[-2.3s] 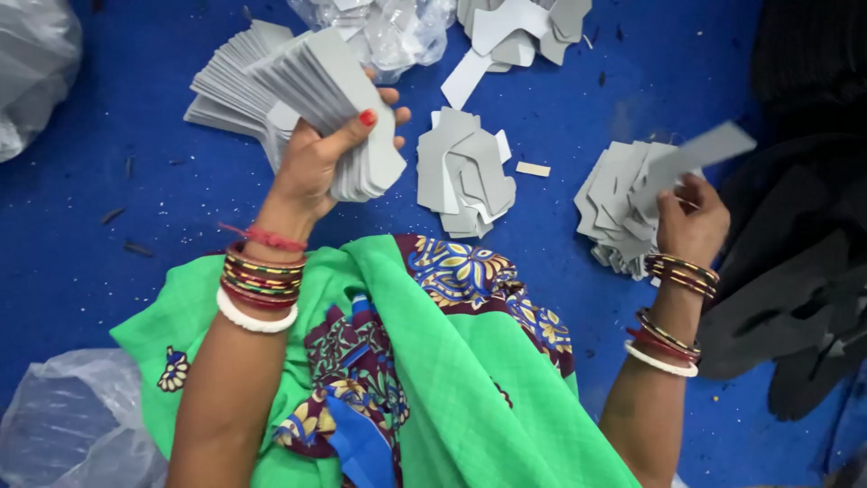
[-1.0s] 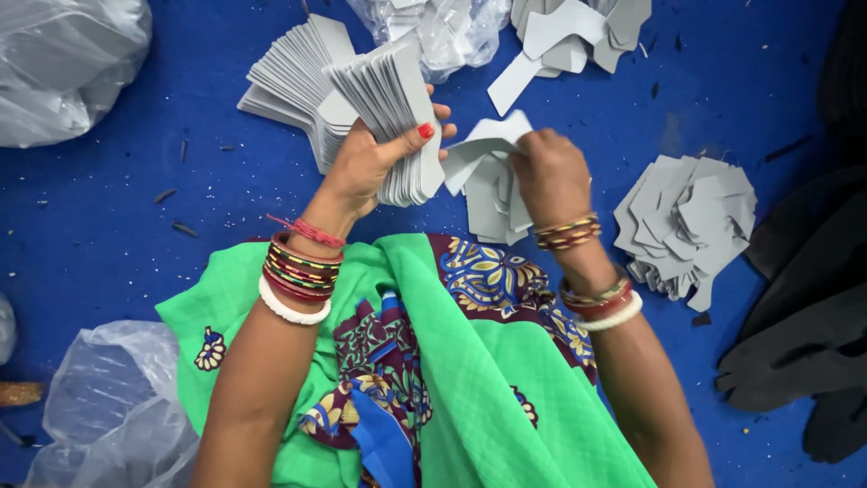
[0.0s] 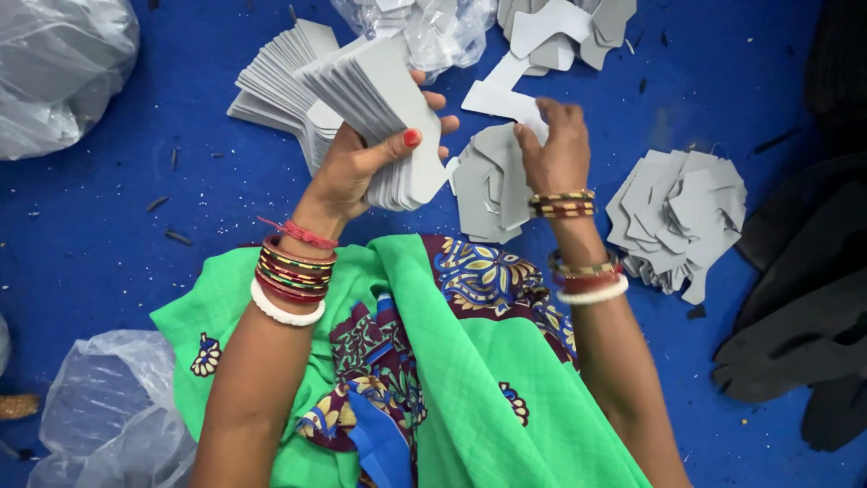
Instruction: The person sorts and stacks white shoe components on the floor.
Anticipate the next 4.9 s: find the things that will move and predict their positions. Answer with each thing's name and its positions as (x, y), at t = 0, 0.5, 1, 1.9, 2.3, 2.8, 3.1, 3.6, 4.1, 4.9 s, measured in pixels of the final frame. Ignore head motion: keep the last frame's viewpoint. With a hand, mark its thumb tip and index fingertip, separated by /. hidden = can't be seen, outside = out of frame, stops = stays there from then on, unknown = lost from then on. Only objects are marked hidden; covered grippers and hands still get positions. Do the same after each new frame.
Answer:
thick stack of grey shoe pieces: (383, 122) (379, 118) (385, 125) (422, 150) (427, 153) (436, 152) (442, 158) (436, 154) (433, 161) (443, 165)
grey shoe piece: (507, 106) (672, 118) (707, 199) (707, 199) (707, 199) (707, 199) (707, 199) (707, 199) (707, 199) hidden
grey shoe piece: hidden (507, 170) (503, 161) (455, 145) (474, 168) (496, 162) (502, 165) (489, 164) (505, 162) (712, 169)
left hand: (418, 138)/(418, 77) (414, 132)/(413, 78) (418, 138)/(416, 91) (433, 174)/(453, 154) (449, 176)/(481, 143) (454, 171)/(491, 162) (464, 178)/(497, 163) (461, 178)/(488, 157) (457, 185)/(460, 153) (467, 190)/(481, 167)
right hand: (520, 129)/(539, 103) (651, 149)/(658, 137) (495, 173)/(522, 136) (470, 194)/(437, 180) (503, 207)/(500, 188) (501, 199)/(478, 186) (482, 222)/(482, 207) (513, 216)/(516, 188) (462, 206)/(501, 152) (639, 211)/(665, 186)

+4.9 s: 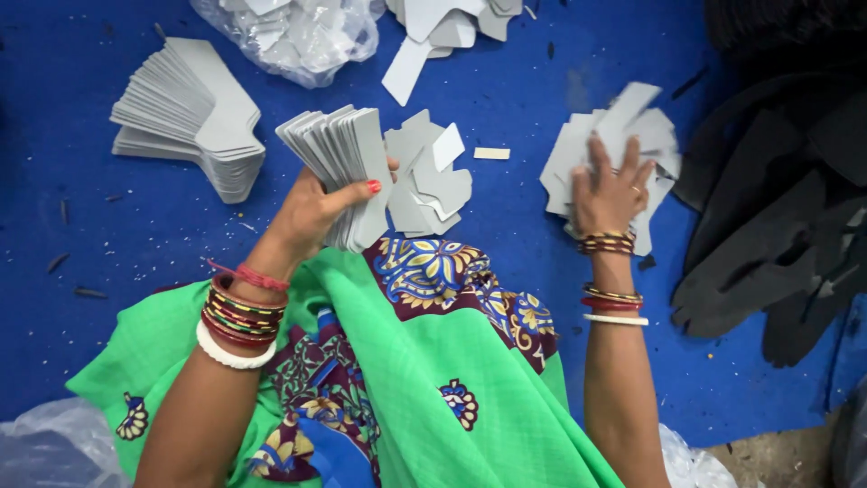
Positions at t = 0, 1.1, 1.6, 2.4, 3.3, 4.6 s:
thick stack of grey shoe pieces: (345, 169) (272, 143) (278, 144) (297, 148) (315, 154) (269, 135)
grey shoe piece: hidden hidden hidden (456, 112) (338, 140) hidden
left hand: (375, 190)/(387, 164) (307, 146)/(315, 120) (309, 149)/(317, 127) (326, 155)/(334, 130) (339, 171)/(352, 118) (287, 135)/(307, 101)
right hand: (568, 177)/(588, 147) (537, 190)/(542, 179) (408, 181)/(375, 158) (483, 125)/(491, 117) (356, 177)/(384, 163) (405, 198)/(413, 156)

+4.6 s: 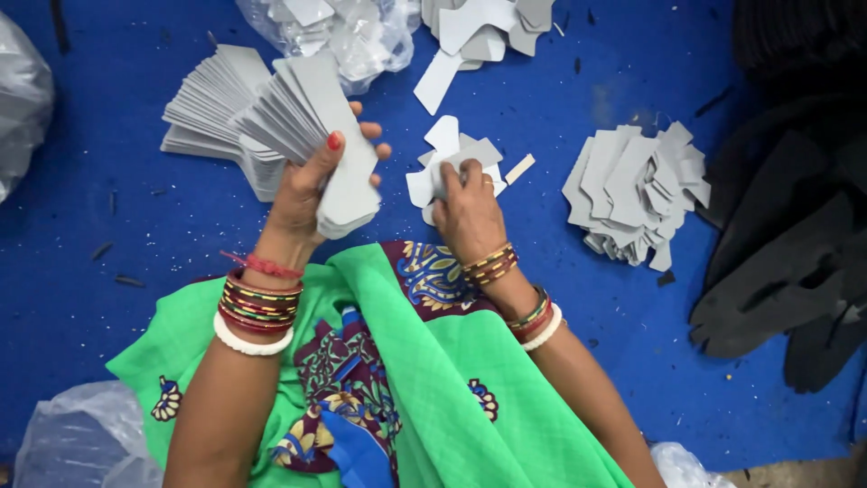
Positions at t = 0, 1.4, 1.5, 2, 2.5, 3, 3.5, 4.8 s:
thick stack of grey shoe pieces: (318, 138) (356, 162) (341, 161) (323, 158) (325, 151) (334, 161) (354, 164) (173, 161)
grey shoe piece: (467, 163) (401, 145) (374, 160) hidden hidden hidden hidden hidden
grey shoe piece: (442, 138) (442, 138) (442, 138) (442, 153) (668, 142) (645, 143) stops
left hand: (337, 138)/(355, 107) (376, 168)/(392, 147) (363, 174)/(384, 156) (352, 173)/(347, 115) (355, 157)/(351, 103) (371, 170)/(365, 122) (398, 184)/(393, 137) (204, 158)/(111, 175)
right hand: (436, 205)/(447, 165) (416, 187)/(401, 181) (427, 190)/(387, 176) (445, 141)/(443, 130) (619, 207)/(627, 198) (369, 223)/(396, 170) (365, 223)/(364, 200) (458, 209)/(488, 195)

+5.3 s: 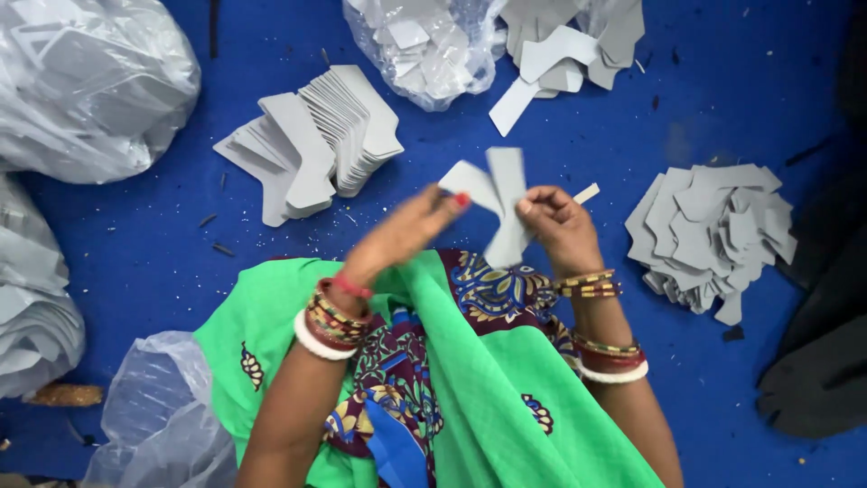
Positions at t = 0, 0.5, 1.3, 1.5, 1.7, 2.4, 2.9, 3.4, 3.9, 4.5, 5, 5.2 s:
thin stack of grey shoe pieces: (496, 201) (449, 205) (412, 166) (411, 173) (411, 173) (390, 187) (415, 196) (427, 188) (436, 189) (440, 187) (452, 174) (445, 188)
white shoe piece: (531, 72) (531, 72) (484, 200) (504, 197) stops
grey shoe piece: hidden hidden hidden hidden hidden (531, 170) (531, 184) (532, 184) (534, 185) (544, 155) (467, 207) (448, 191)
grey shoe piece: hidden hidden hidden hidden hidden hidden hidden hidden hidden hidden (538, 160) (539, 182)
left hand: (464, 199)/(462, 192) (467, 193)/(497, 196) (444, 187)/(452, 201) (440, 191)/(446, 202) (436, 191)/(442, 201) (422, 185)/(429, 185) (420, 188)/(449, 173) (436, 177)/(460, 166) (446, 182)/(464, 181) (455, 185)/(468, 183) (453, 168)/(492, 170) (434, 161)/(479, 174)
right hand: (523, 205)/(527, 199) (484, 179)/(482, 170) (490, 182)/(505, 138) (577, 112)/(596, 94) (592, 86)/(623, 31) (528, 245)/(530, 201) (539, 208)/(546, 207) (518, 220)/(538, 216) (527, 219)/(543, 222) (540, 194)/(574, 177) (524, 202)/(527, 185) (535, 201)/(568, 182)

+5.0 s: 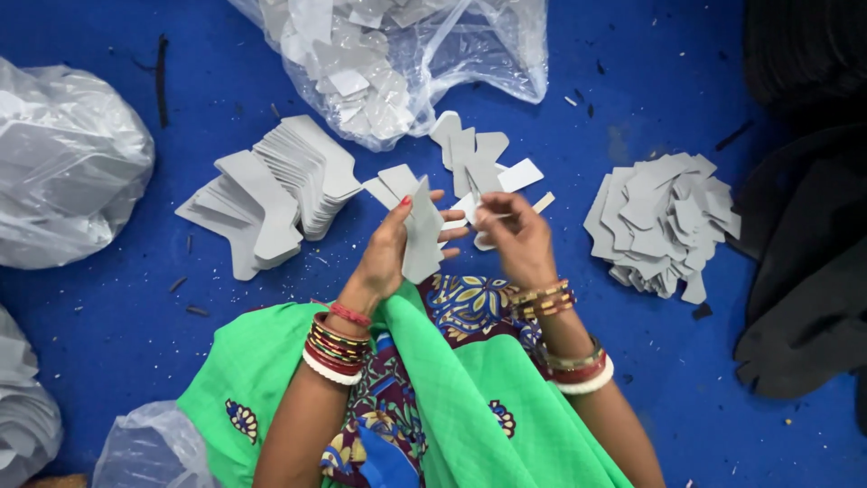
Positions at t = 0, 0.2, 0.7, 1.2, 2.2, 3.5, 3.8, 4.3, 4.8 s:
thin stack of grey shoe pieces: (400, 206) (397, 220) (400, 222) (390, 220) (403, 224) (389, 220) stops
grey shoe piece: (423, 233) (404, 220) hidden hidden hidden hidden hidden hidden hidden
grey shoe piece: (484, 179) (490, 197) (463, 207) (394, 217) hidden hidden hidden hidden hidden
left hand: (403, 198)/(443, 194) (386, 193)/(432, 199) (395, 199)/(419, 192) (404, 211)/(410, 195) (419, 212)/(427, 202) (396, 207)/(409, 192) (404, 208)/(408, 199) stops
right hand: (476, 220)/(477, 203) (490, 216)/(517, 194) (475, 208)/(486, 195) (479, 210)/(490, 199) (523, 211)/(527, 204) (461, 218)/(466, 208) (478, 222)/(480, 199) (628, 214)/(630, 207) (477, 209)/(497, 193)

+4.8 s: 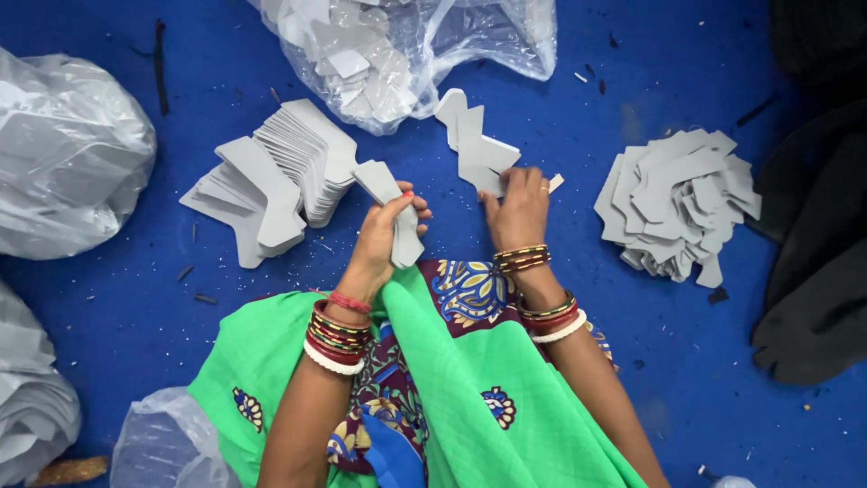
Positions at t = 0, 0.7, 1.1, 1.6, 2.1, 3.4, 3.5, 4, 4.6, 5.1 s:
thin stack of grey shoe pieces: (393, 211) (400, 210) (400, 208) (413, 218) (391, 203) (220, 71) outside outside outside outside
clear plastic bag of shoe pieces: (404, 54) (404, 54) (404, 54) (404, 54) (404, 54) (404, 54) (404, 54) outside outside outside
grey shoe piece: (496, 150) (496, 150) (446, 139) (416, 200) hidden hidden hidden hidden hidden hidden
white shoe piece: hidden hidden hidden (476, 162) (442, 163) hidden hidden hidden hidden hidden
left hand: (406, 196)/(410, 187) (415, 195)/(420, 187) (413, 194)/(418, 186) (405, 184)/(448, 187) (402, 204)/(401, 153) (280, 69)/(266, 59) outside outside outside (413, 24)/outside
right hand: (483, 194)/(505, 176) (509, 173)/(519, 158) (483, 156)/(483, 153) (456, 216)/(434, 196) (438, 173)/(445, 135) (468, 128)/(468, 114) outside outside outside (549, 18)/outside

